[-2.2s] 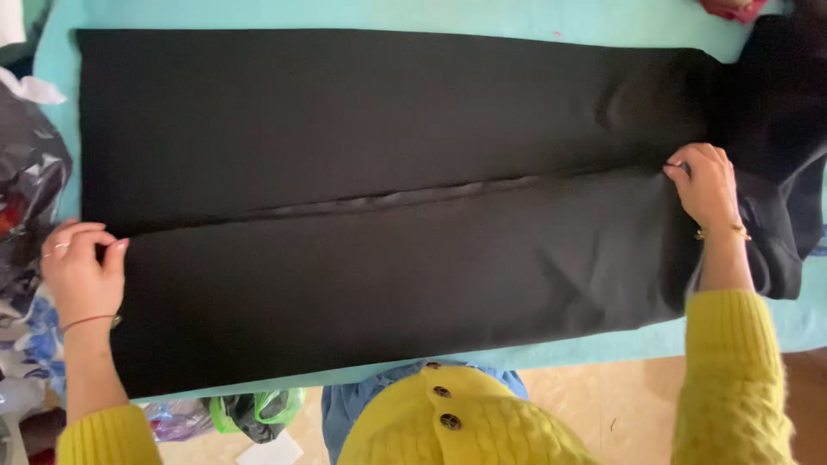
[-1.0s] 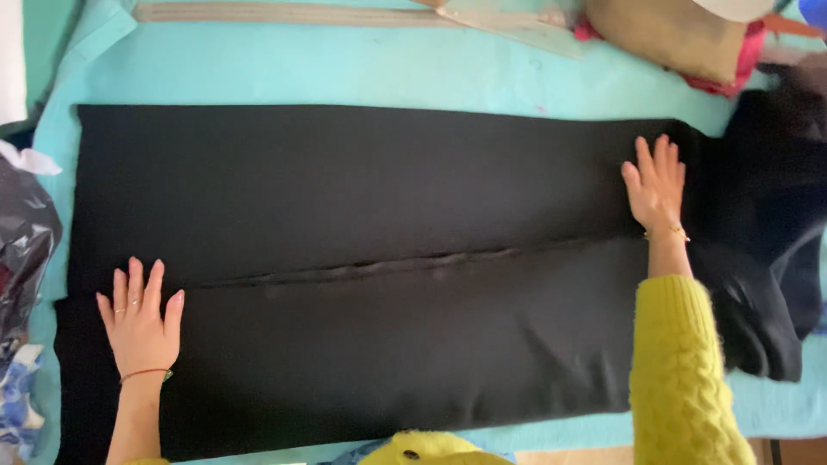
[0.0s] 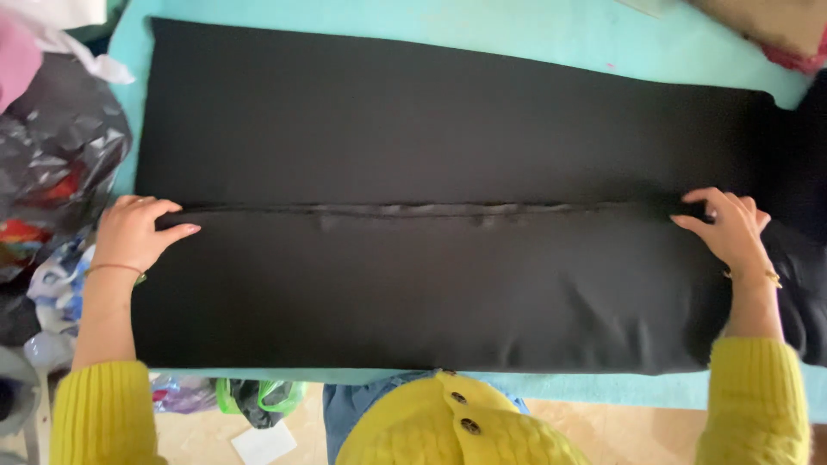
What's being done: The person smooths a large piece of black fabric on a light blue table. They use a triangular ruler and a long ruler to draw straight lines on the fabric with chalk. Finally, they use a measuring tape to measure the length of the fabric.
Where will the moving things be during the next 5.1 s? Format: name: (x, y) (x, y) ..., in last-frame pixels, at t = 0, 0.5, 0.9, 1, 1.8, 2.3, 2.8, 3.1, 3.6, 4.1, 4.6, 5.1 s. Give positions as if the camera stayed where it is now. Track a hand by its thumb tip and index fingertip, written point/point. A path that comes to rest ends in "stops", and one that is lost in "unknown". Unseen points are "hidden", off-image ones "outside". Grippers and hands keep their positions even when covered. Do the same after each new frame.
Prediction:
black fabric: (459, 213) (465, 191) (509, 197) (497, 205) (455, 220) (455, 218) (469, 224) (466, 218) (466, 218) (468, 217) (473, 214) (475, 199)
left hand: (196, 230)/(177, 212) (154, 180)/(141, 178) (216, 81)/(204, 79) (212, 80)/(202, 76) (186, 95)/(175, 89) (182, 90)/(174, 81) (132, 76)/(128, 71) (160, 60)/(153, 63) (158, 66)/(145, 69) (140, 30)/(129, 52) (184, 46)/(152, 29) (191, 303)/(171, 301)

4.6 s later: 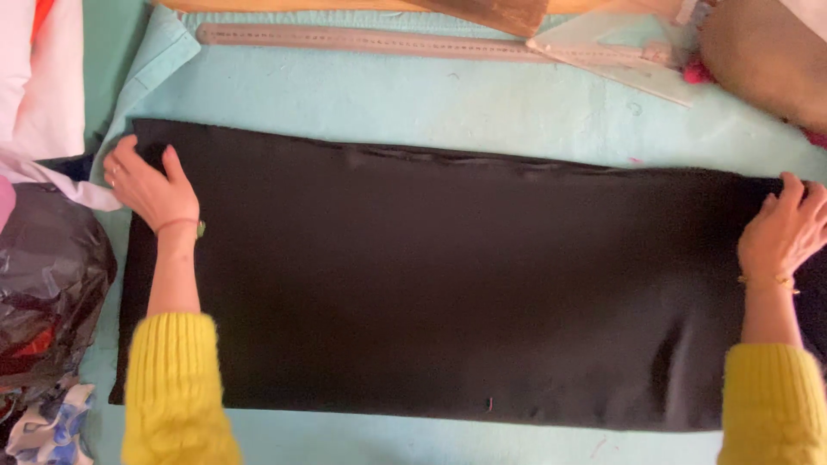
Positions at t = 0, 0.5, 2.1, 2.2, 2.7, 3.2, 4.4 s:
black fabric: (485, 284) (486, 272) (483, 319) (479, 323) (496, 345) (503, 347) (489, 340)
left hand: (170, 152)/(134, 141) (180, 434)/(158, 434) (166, 444)/(179, 464) (164, 454)/(173, 464) (119, 456)/outside (316, 341)/(286, 311) (328, 248)/(307, 211)
right hand: (770, 200)/(786, 179) (789, 450)/(802, 462) outside/(802, 456) outside/(793, 459) outside (722, 350)/(741, 332) (734, 253)/(757, 234)

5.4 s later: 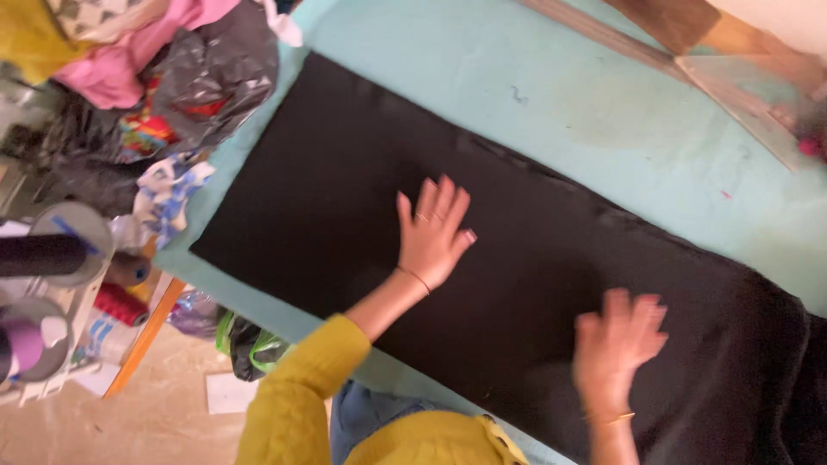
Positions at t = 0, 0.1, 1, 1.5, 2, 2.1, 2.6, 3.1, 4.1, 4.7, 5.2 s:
black fabric: (523, 278) (528, 287) (542, 294) (532, 284) (523, 264) (525, 269) (513, 296) (539, 321) (524, 300) (493, 280) (476, 272)
left hand: (472, 235)/(464, 193) (478, 272)/(473, 231) (344, 290)/(318, 259) (269, 267)/(259, 286) (243, 247)/(234, 259) (241, 246)/(239, 254) (229, 266)/(229, 270) (192, 275)/(165, 267) (516, 312)/(524, 273) (330, 216)/(302, 186) (249, 256)/(230, 221)
right hand: (589, 322)/(615, 295) (540, 341)/(566, 311) outside outside unknown

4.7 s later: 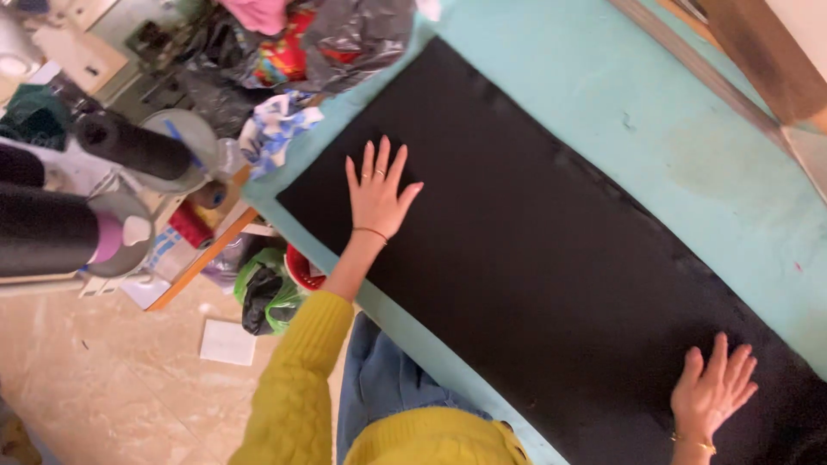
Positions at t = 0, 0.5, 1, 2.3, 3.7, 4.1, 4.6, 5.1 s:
black fabric: (556, 284) (552, 272) (545, 275) (505, 244) (544, 270) (560, 299) (569, 307) (571, 305)
left hand: (420, 183)/(404, 147) (337, 201)/(328, 163) (318, 182)/(300, 169) (314, 191)/(300, 189) (406, 248)/(404, 210) (424, 264)/(425, 225) (531, 433)/(573, 409) (472, 347)/(474, 344)
right hand: (696, 350)/(724, 334) (693, 347)/(725, 332) (634, 326)/(675, 309) (439, 69)/(454, 49) (459, 260)/(485, 230) (558, 357)/(591, 343) (625, 435)/(653, 414) (558, 436)/(575, 413)

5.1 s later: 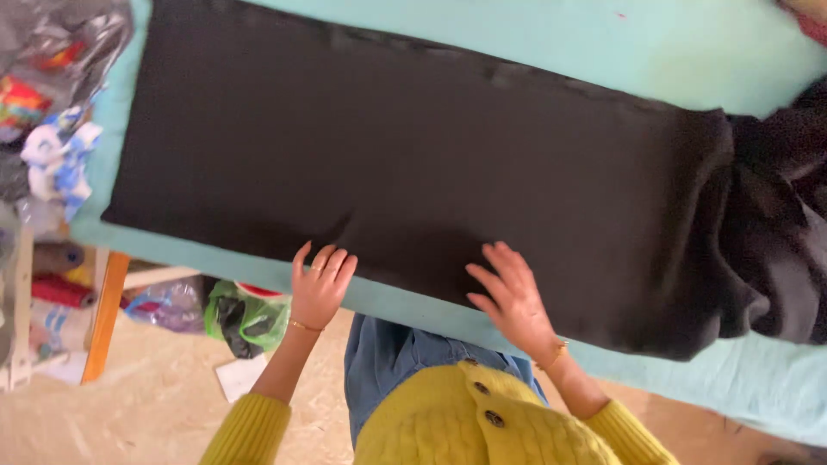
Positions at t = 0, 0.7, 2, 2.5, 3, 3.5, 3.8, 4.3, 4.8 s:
black fabric: (446, 174) (447, 169) (436, 157) (460, 167) (456, 170) (459, 167) (454, 165) (448, 167) (437, 171)
left hand: (351, 260)/(354, 257) (340, 254)/(343, 251) (149, 205)/(100, 202) (202, 225)/(205, 225) (168, 207)/(171, 220) (171, 212)/(170, 221) (160, 206)/(156, 226) (151, 214)/(146, 231) (348, 236)/(328, 191)
right hand: (467, 297)/(468, 267) (406, 281)/(406, 270) (496, 267)/(517, 235) (627, 350)/(620, 353) (636, 324)/(635, 332) (653, 333)/(648, 320) (624, 326)/(618, 314) (632, 338)/(630, 330) (593, 277)/(612, 251)

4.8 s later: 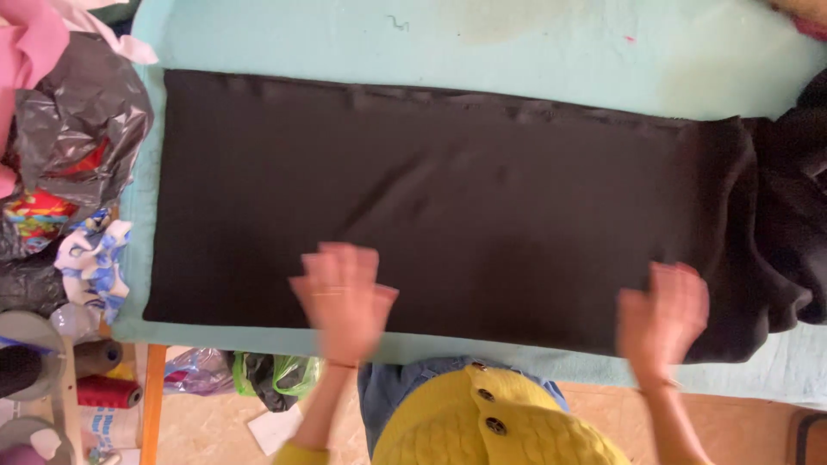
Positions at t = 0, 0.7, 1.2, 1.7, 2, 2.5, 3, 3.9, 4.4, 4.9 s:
black fabric: (472, 217) (478, 215) (455, 212) (433, 197) (425, 193) (459, 205) stops
left hand: (392, 294)/(368, 254) (381, 264)/(352, 228) (298, 119)/(268, 88) (279, 136)/(232, 112) (239, 268)/(195, 253) (263, 262)/(218, 248) (447, 240)/(425, 205) (450, 221)/(431, 181) (457, 225)/(434, 188) (408, 240)/(373, 212)
right hand: (638, 295)/(654, 269) (581, 268)/(597, 233) (611, 144)/(626, 111) (607, 143)/(625, 110) (615, 133)/(629, 106) unknown

